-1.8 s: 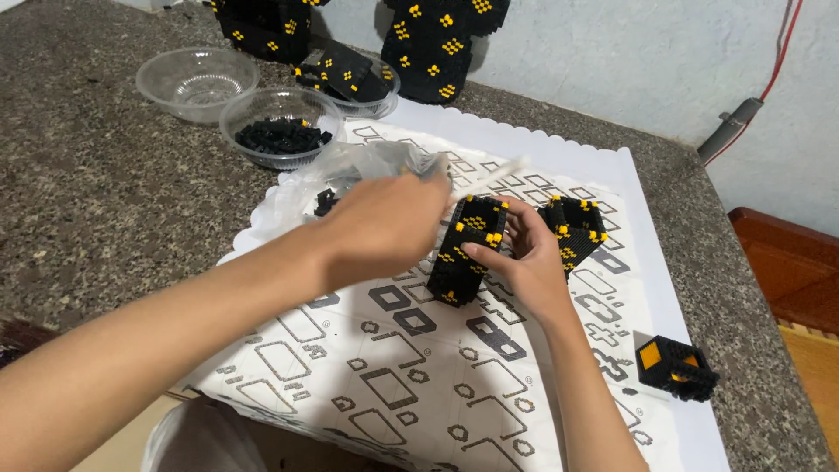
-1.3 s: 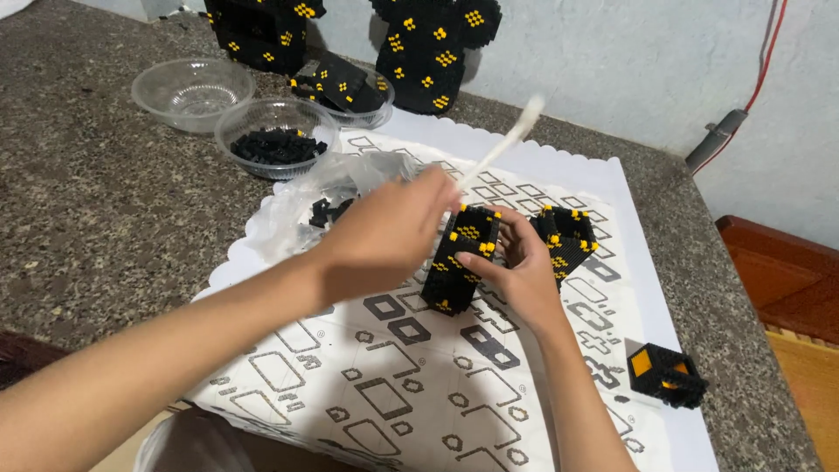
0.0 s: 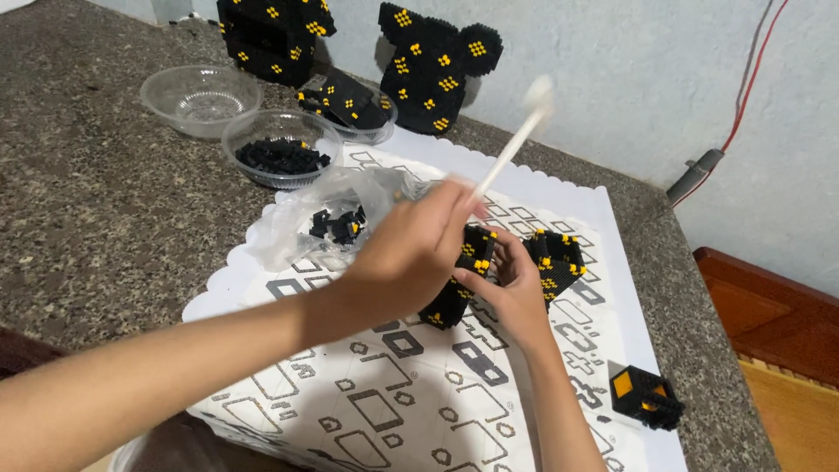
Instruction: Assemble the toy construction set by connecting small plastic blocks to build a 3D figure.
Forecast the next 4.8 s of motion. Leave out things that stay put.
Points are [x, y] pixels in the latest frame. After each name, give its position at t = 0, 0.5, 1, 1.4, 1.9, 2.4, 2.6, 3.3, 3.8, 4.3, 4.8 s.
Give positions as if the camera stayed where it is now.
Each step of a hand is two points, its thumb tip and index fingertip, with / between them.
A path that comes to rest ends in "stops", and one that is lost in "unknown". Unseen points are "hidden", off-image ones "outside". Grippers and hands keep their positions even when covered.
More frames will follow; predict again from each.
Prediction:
small white plastic hammer: [501, 160] [462, 221] [463, 235] [457, 233] [475, 238] [506, 179] [472, 243] [483, 220] [465, 239] [467, 234] [411, 202]
left hand: [474, 198]/[471, 220] [444, 236]/[445, 262] [455, 275]/[447, 269] [459, 258]/[451, 286] [467, 255]/[463, 288] [488, 207]/[480, 257] [469, 229]/[465, 279] [466, 235]/[468, 270] [447, 249]/[448, 287] [435, 254]/[438, 280] [408, 214]/[387, 258]

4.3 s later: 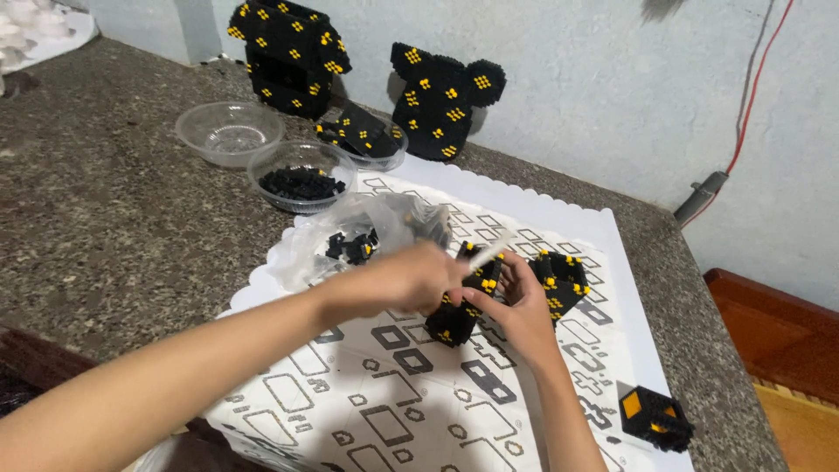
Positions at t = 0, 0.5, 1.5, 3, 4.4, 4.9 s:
small white plastic hammer: [477, 260] [425, 230] [418, 303] stops
left hand: [448, 278]/[450, 303] [423, 241]/[402, 282] [348, 273]/[366, 270] [339, 297]/[324, 270] [339, 276]/[345, 278] [300, 298]/[313, 274]

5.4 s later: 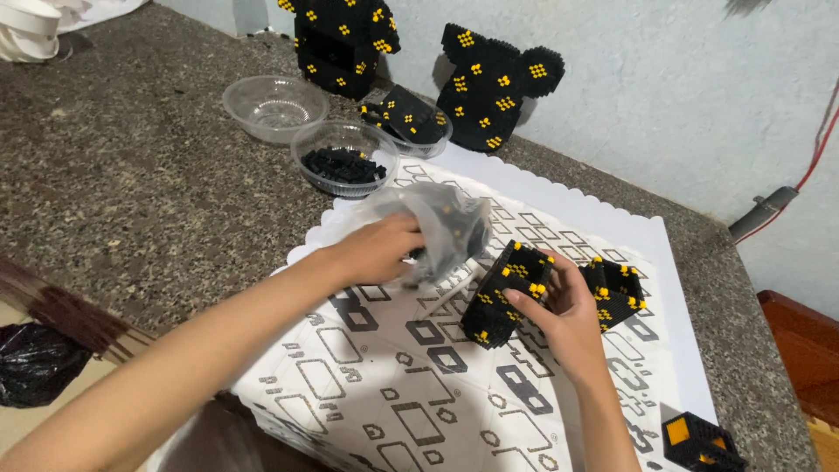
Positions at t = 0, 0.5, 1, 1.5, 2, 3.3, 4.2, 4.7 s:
left hand: [417, 271]/[435, 251] [414, 257]/[421, 254] [404, 229]/[417, 232] [413, 241]/[409, 240] [405, 240]/[403, 240] [444, 300]/[447, 313] [525, 247]/[533, 237] [526, 243]/[529, 238]

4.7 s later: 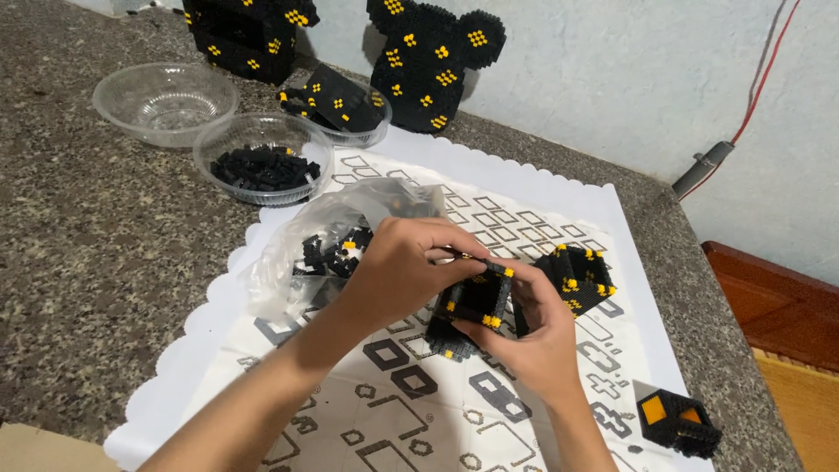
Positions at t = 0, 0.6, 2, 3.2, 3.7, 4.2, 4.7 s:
small white plastic hammer: hidden hidden [430, 284] [497, 256] [501, 239] [531, 204] [496, 229]
tall black and yellow block tube: [471, 309] [468, 311] [476, 318] [482, 326] [482, 317] stops
left hand: [483, 264]/[485, 257] [479, 271]/[472, 271] [432, 270]/[414, 269] [487, 267]/[476, 265] [473, 260]/[467, 266] [536, 224]/[531, 194] [507, 244]/[501, 238]
right hand: [460, 322]/[492, 263] [459, 327]/[489, 264] [473, 325]/[504, 252] [481, 320]/[512, 246] [482, 314]/[502, 252] [481, 307]/[493, 263] [479, 307]/[492, 260]

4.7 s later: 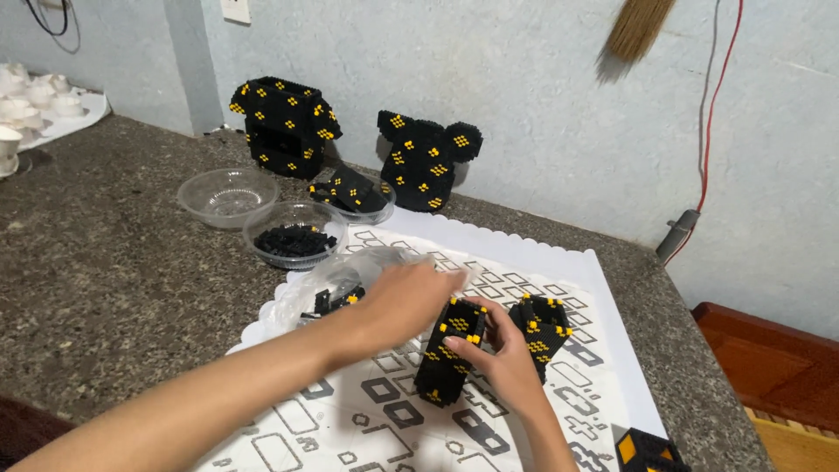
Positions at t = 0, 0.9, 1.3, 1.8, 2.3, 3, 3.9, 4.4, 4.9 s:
small white plastic hammer: [459, 277] [456, 271] [459, 266] [452, 266] [458, 280] [451, 291] [416, 324] [399, 341] [399, 341]
clear plastic bag of blocks: [336, 288] [336, 288] [336, 288] [336, 288] [336, 288] [336, 288] [336, 288] [366, 298] [374, 290]
left hand: [460, 285]/[462, 283] [419, 290]/[470, 258] [435, 276]/[470, 263] [447, 270]/[454, 267] [415, 296]/[476, 261] [438, 302]/[461, 295] [412, 322]/[416, 324] [397, 292]/[389, 300] [345, 308]/[342, 317]

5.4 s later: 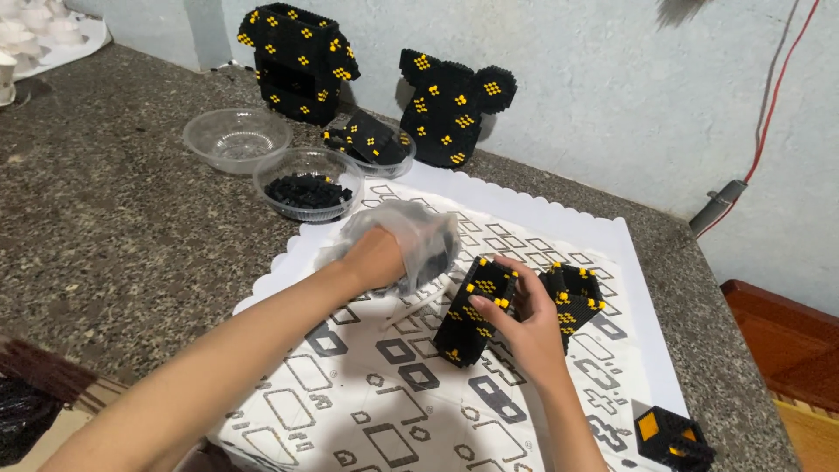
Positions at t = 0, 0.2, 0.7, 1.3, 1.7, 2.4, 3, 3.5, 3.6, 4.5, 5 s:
small white plastic hammer: [417, 307] [417, 307] [417, 307] [417, 307] [417, 307] [417, 307] [417, 307] [417, 307] [417, 307] [433, 263] [492, 203]
clear plastic bag of blocks: [399, 245] [400, 247] [390, 253] [388, 255] [382, 254] [364, 248] stops
tiny black block: hidden hidden hidden hidden hidden [487, 242] [479, 269] [479, 269] [479, 271] hidden hidden
left hand: [398, 278]/[397, 283] [404, 286]/[406, 291] [362, 258]/[370, 263] [336, 260]/[359, 272] [335, 252]/[354, 266] [487, 242]/[494, 245] [472, 265]/[479, 268] [473, 262]/[481, 269] [464, 256]/[474, 272] [393, 301]/[406, 311] [465, 220]/[489, 197]
right hand: [468, 300]/[495, 257] [467, 301]/[494, 258] [472, 305]/[496, 262] [477, 300]/[492, 264] [475, 300]/[490, 263] [466, 312]/[484, 269] [461, 320]/[486, 273] [461, 320]/[485, 273] [462, 320]/[485, 273] [472, 314]/[485, 270] [469, 316]/[483, 270]

